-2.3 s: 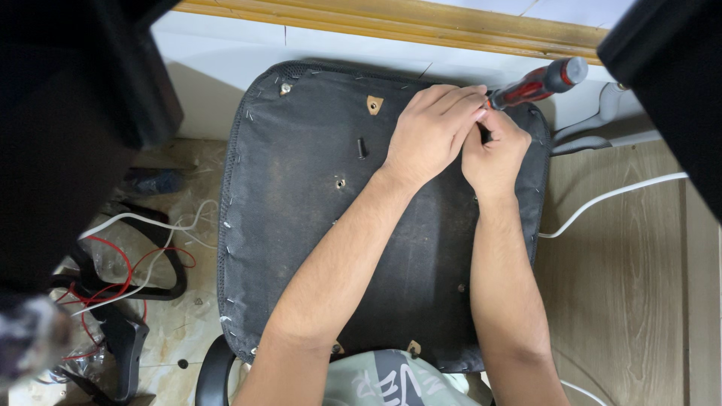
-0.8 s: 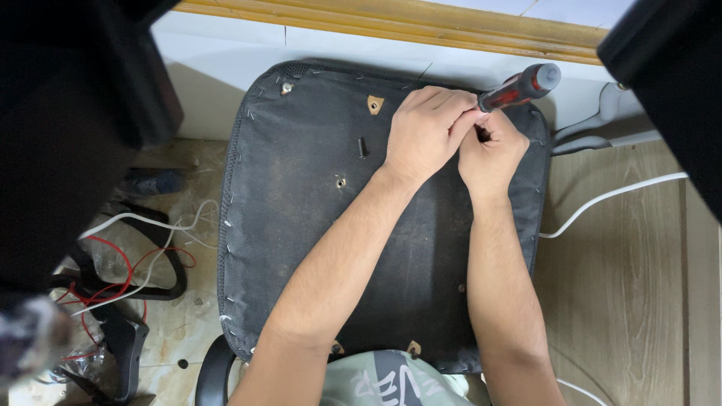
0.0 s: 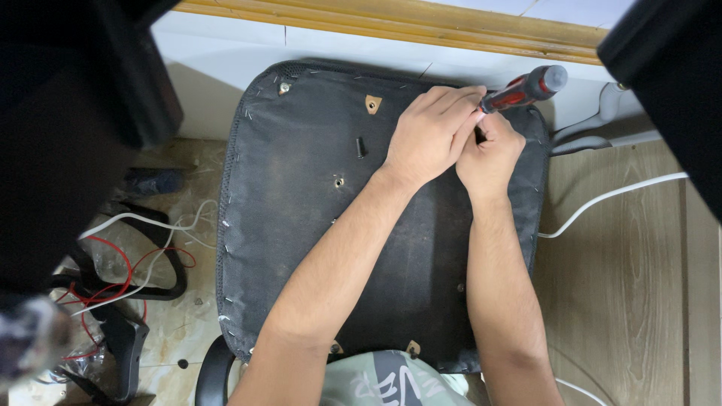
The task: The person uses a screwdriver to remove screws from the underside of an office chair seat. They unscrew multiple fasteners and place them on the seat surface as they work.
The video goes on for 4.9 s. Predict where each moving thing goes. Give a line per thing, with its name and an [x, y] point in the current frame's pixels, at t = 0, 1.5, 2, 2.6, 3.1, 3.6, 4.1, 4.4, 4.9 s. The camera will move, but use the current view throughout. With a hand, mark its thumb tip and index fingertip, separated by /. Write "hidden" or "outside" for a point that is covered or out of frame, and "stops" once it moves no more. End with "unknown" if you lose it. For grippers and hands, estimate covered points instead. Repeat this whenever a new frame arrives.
red and black screwdriver: [520, 90] [506, 102] [509, 99] [507, 103] [509, 105] [509, 96] [510, 97] [501, 105] [495, 105]
left hand: [479, 115]/[477, 106] [473, 115]/[469, 108] [475, 115]/[470, 108] [474, 112]/[470, 108] [475, 116]/[473, 107] [477, 113]/[471, 106] [474, 115]/[471, 110] [476, 112]/[466, 111] [470, 115]/[463, 113]

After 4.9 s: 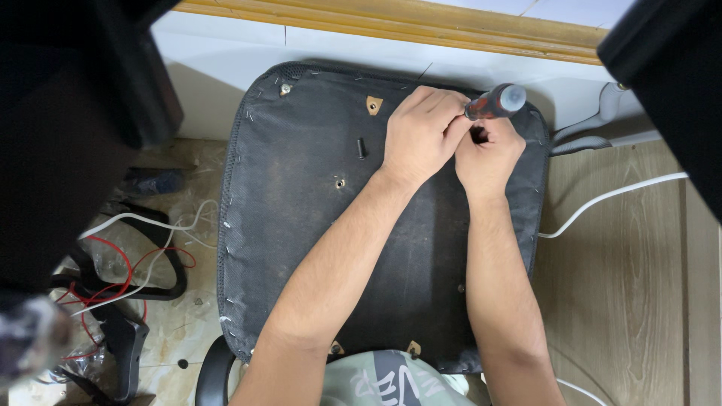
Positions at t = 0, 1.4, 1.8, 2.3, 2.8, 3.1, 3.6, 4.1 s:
red and black screwdriver: [494, 104] [508, 95] [509, 98] [503, 106] [498, 101] [509, 103] stops

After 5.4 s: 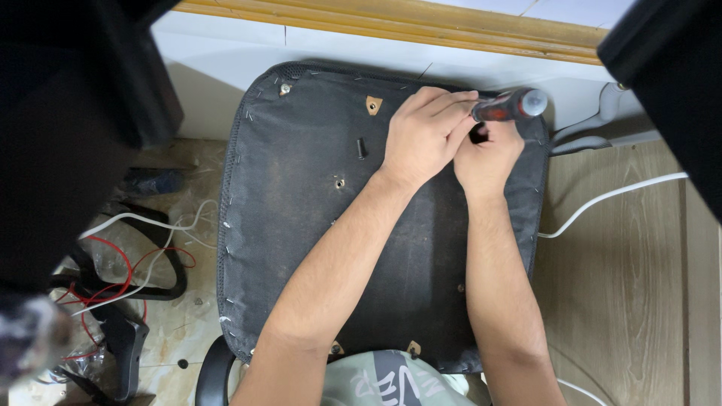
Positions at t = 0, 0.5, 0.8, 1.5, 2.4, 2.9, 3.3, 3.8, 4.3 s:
red and black screwdriver: [508, 107] [519, 100] [508, 105] [459, 115] [415, 76] [378, 99] [373, 101] stops
left hand: [474, 117]/[472, 108] [476, 116]/[478, 105] [470, 113]/[466, 109] [461, 113]/[459, 102] [449, 101]/[436, 103] [418, 122]/[408, 119] stops

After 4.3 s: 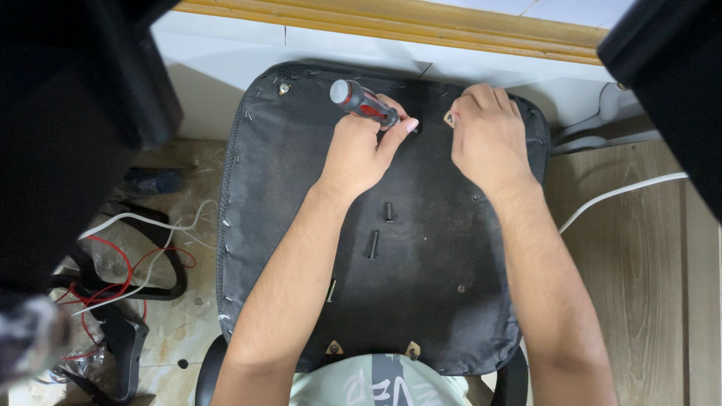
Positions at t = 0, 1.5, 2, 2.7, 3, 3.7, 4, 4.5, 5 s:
red and black screwdriver: [368, 104] [368, 115] [369, 116] [369, 119] [368, 117] [476, 147] [555, 122] [541, 115] [539, 115]
left hand: [413, 124]/[404, 122] [414, 128]/[403, 125] [414, 129]/[403, 127] [414, 130]/[403, 127] [415, 130]/[404, 130] [435, 160]/[427, 144] [431, 167]/[435, 125] [429, 168]/[431, 131] [429, 168]/[430, 132]
right hand: [460, 119]/[458, 116] [448, 120]/[454, 117] [450, 120]/[457, 117] [449, 118]/[455, 118] [453, 118]/[453, 114] [441, 152]/[474, 117] [535, 117]/[563, 104] [519, 108]/[545, 97] [516, 108]/[538, 100]

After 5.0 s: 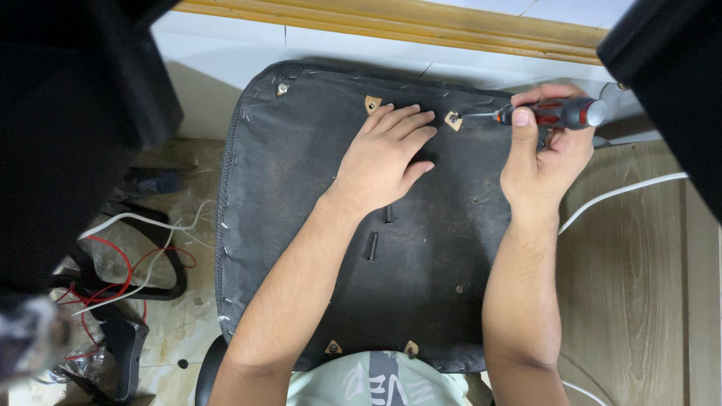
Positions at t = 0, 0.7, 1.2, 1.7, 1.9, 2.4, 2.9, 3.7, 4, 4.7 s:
red and black screwdriver: [541, 114] [528, 126] [507, 146] [519, 134] [519, 119] [511, 118] [503, 109] [530, 100] [535, 96] [516, 107]
left hand: [430, 166]/[432, 130] [430, 166]/[430, 131] [431, 165]/[431, 131] [430, 166]/[431, 131] [430, 166]/[431, 132] [430, 165]/[430, 131] [424, 163]/[426, 133] [478, 130]/[470, 79] [493, 117]/[493, 89] [475, 118]/[470, 111]
right hand: [519, 107]/[541, 99] [504, 124]/[524, 103] [476, 146]/[498, 122] [498, 140]/[514, 114] [490, 117]/[537, 83] [501, 122]/[563, 89] [518, 126]/[517, 86] [585, 122]/[546, 82] [602, 111]/[542, 86] [538, 126]/[539, 87]

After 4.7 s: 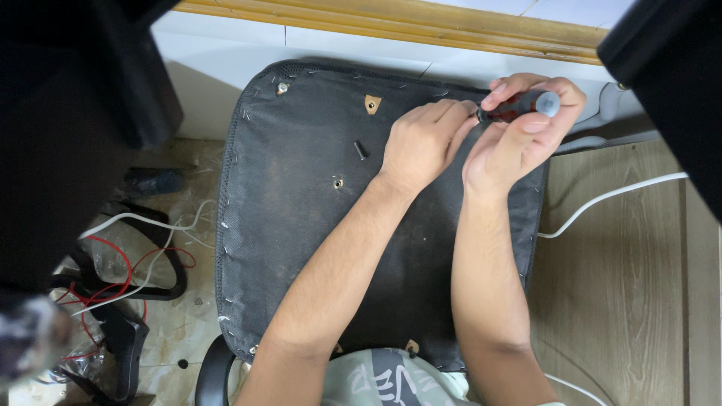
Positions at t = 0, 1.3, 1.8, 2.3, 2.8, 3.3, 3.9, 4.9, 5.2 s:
red and black screwdriver: [514, 108] [515, 104] [509, 104] [505, 103] [510, 102] [501, 100] [512, 98] stops
right hand: [537, 127]/[537, 89] [534, 115]/[534, 81] [540, 123]/[525, 78] [531, 119]/[523, 80] [503, 122]/[534, 84] [480, 112]/[515, 75] [476, 114]/[489, 89] [478, 113]/[489, 87] [475, 115]/[497, 91]

